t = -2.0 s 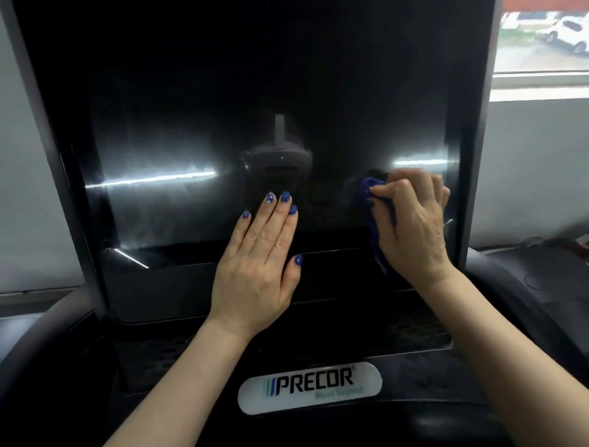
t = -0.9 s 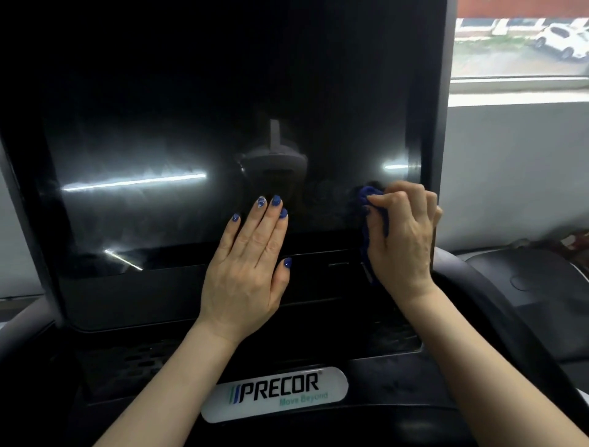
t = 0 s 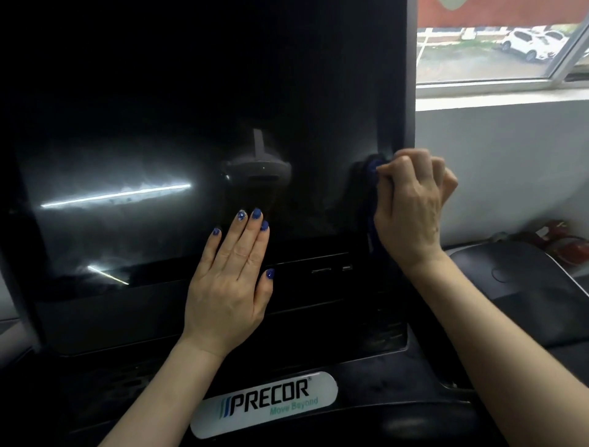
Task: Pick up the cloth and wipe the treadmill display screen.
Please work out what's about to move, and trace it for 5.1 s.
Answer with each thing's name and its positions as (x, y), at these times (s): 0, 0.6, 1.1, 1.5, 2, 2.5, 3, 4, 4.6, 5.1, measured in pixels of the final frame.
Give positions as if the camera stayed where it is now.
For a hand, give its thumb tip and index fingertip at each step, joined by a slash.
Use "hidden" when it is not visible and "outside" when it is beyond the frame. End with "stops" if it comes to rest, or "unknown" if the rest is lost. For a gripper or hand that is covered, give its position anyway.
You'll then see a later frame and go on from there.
blue cloth: (374, 180) (378, 232) (380, 253) (373, 249) (345, 258) (317, 257) (310, 262) (324, 286) (296, 296) (270, 290)
left hand: (264, 261)/(258, 220) (264, 260)/(258, 220) (244, 289)/(238, 246) (243, 293)/(235, 251) (243, 293)/(235, 251) (210, 305)/(202, 263) (211, 304)/(202, 261) (211, 305)/(202, 263) (196, 313)/(187, 267) (165, 317)/(147, 274)
right hand: (387, 171)/(384, 175) (390, 229)/(385, 238) (387, 257)/(387, 256) (378, 253)/(378, 252) (345, 262)/(348, 258) (324, 256)/(322, 260) (317, 258)/(316, 265) (328, 282)/(329, 287) (299, 294)/(302, 297) (274, 287)/(276, 292)

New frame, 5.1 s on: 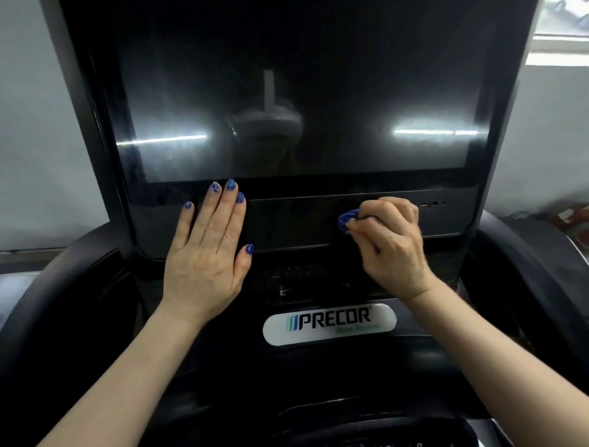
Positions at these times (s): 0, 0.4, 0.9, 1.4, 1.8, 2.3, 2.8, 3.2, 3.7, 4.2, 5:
blue cloth: (348, 220) (335, 213) (333, 204) (317, 197) (307, 203) (301, 203) (308, 215) (308, 225) (305, 239) (280, 241) (270, 224)
left hand: (245, 236)/(233, 190) (244, 235)/(233, 190) (226, 238)/(213, 190) (211, 237)/(194, 193) (211, 239)/(193, 192) (198, 240)/(178, 195) (199, 242)/(179, 196) (199, 241)/(178, 196) (198, 241)/(179, 196) (196, 244)/(176, 196) (170, 244)/(147, 200)
right hand: (354, 216)/(352, 223) (343, 210)/(343, 216) (335, 206)/(337, 204) (321, 193)/(323, 199) (304, 201)/(303, 186) (304, 199)/(307, 201) (315, 211)/(315, 216) (314, 222)/(315, 227) (313, 234)/(315, 239) (287, 238)/(288, 243) (276, 219)/(279, 226)

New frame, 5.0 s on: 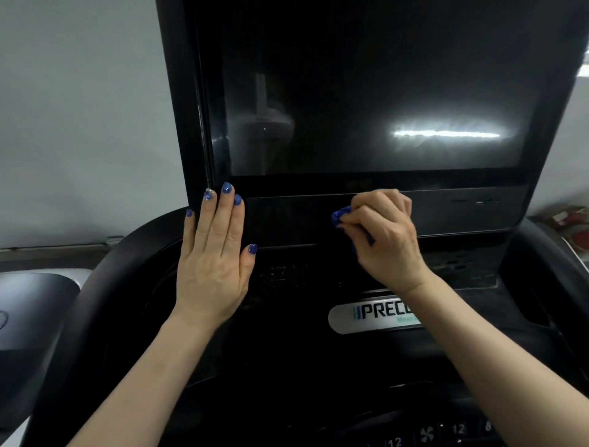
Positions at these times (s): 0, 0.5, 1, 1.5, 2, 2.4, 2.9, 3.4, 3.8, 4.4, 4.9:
blue cloth: (341, 218) (334, 212) (320, 201) (297, 200) (312, 216) (295, 235) (291, 242) (283, 229) (266, 206) (240, 207) (229, 224)
left hand: (246, 236)/(228, 193) (239, 241)/(226, 197) (235, 244)/(224, 198) (227, 236)/(214, 190) (227, 236)/(214, 192) (228, 237)/(215, 193) (227, 238)/(211, 190) (227, 237)/(208, 191) (229, 237)/(208, 191) (224, 247)/(205, 202) (217, 261)/(202, 217)
right hand: (346, 213)/(349, 220) (339, 206)/(342, 213) (326, 200)/(330, 203) (304, 197)/(305, 196) (318, 211)/(319, 216) (300, 227)/(302, 236) (296, 233)/(298, 243) (290, 220)/(291, 229) (274, 201)/(276, 209) (248, 202)/(249, 209) (234, 220)/(235, 222)

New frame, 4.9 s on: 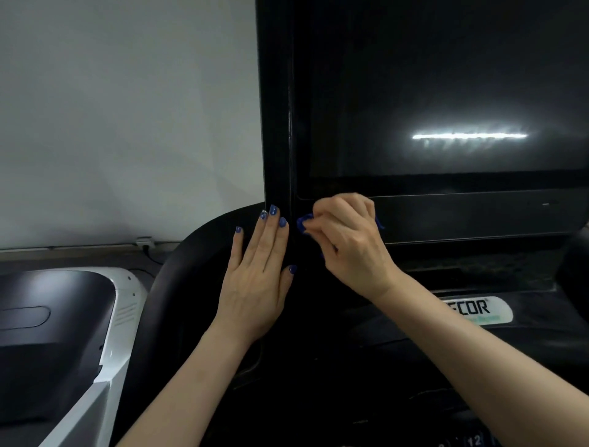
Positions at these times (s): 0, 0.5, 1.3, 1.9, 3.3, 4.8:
blue cloth: (304, 223) (299, 236) (282, 249) (288, 234) (299, 171) (332, 28)
left hand: (288, 259)/(277, 217) (285, 263)/(274, 220) (267, 272)/(260, 229) (257, 265)/(246, 223) (287, 235)/(273, 189) (284, 150)/(272, 101)
right hand: (310, 219)/(309, 222) (305, 235)/(304, 239) (291, 246)/(288, 251) (275, 206)/(266, 204) (283, 148)/(263, 125) outside

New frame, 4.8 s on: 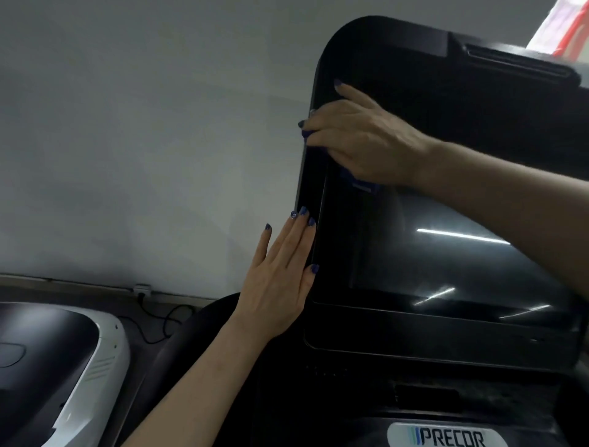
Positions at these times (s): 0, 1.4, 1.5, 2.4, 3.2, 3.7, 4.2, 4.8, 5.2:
blue cloth: (359, 182) (363, 112) (372, 104) (409, 100) (460, 106) (506, 119) (514, 124) (568, 158) outside
left hand: (309, 260)/(306, 220) (335, 157)/(331, 116) (336, 158)/(332, 116) (350, 121)/(344, 73) (408, 92)/(405, 42) (462, 89)/(460, 36) (498, 97)/(503, 39) (543, 106)/(536, 57) (537, 110)/(531, 61)
right hand: (328, 140)/(313, 135) (360, 51)/(352, 35) (377, 44)/(367, 24) (440, 43)/(424, 39) (483, 55)/(466, 46) (539, 65)/(524, 52) (544, 73)/(526, 64) outside/(563, 78) outside

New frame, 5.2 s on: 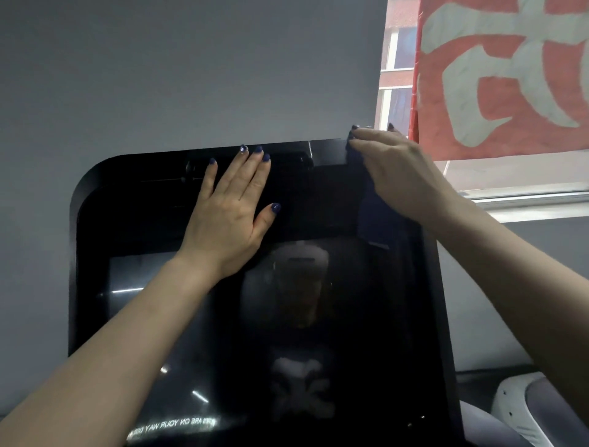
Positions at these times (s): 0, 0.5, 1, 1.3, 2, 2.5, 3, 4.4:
blue cloth: (375, 214) (413, 199) (428, 216) (439, 228) (451, 266) (450, 290) (447, 295) (443, 351)
left hand: (273, 200)/(261, 156) (339, 195)/(331, 150) (348, 194)/(337, 149) (364, 199)/(356, 153) (378, 201)/(373, 154) (388, 203)/(386, 161) (399, 212)/(407, 173) (409, 289)/(430, 256)
right hand: (373, 153)/(356, 146) (405, 158)/(382, 139) (410, 184)/(397, 150) (425, 181)/(401, 155) (431, 215)/(413, 188) (434, 250)/(412, 226) (437, 262)/(409, 247) (450, 338)/(423, 312)

